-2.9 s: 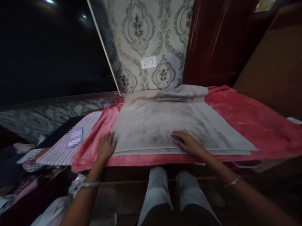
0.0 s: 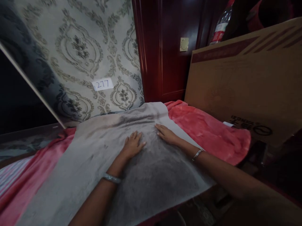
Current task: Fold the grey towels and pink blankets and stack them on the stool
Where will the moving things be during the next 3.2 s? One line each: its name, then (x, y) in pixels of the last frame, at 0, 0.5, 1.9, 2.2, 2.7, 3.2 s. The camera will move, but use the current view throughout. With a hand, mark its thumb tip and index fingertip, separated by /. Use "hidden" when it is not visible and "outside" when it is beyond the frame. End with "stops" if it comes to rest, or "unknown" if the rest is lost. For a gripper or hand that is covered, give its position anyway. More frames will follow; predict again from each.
left hand: (144, 143)/(141, 134) (149, 149)/(147, 139) (65, 176)/(60, 172) (121, 145)/(120, 138) (84, 149)/(83, 144) (84, 171)/(84, 164)
right hand: (156, 134)/(153, 126) (159, 123)/(157, 119) (154, 153)/(152, 143) stops

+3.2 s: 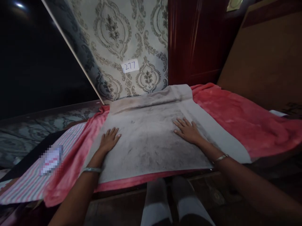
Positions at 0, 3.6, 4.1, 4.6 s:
grey towel: (156, 132) (151, 138) (163, 139) (165, 141)
left hand: (118, 135)/(117, 131) (105, 125)/(103, 126) (105, 128)/(103, 125) (106, 128)/(108, 124)
right hand: (174, 130)/(173, 122) (205, 114)/(204, 110) (203, 112)/(206, 108) unknown

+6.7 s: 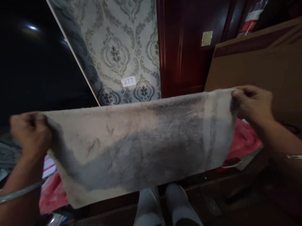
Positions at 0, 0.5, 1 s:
grey towel: (144, 144) (147, 144) (150, 143)

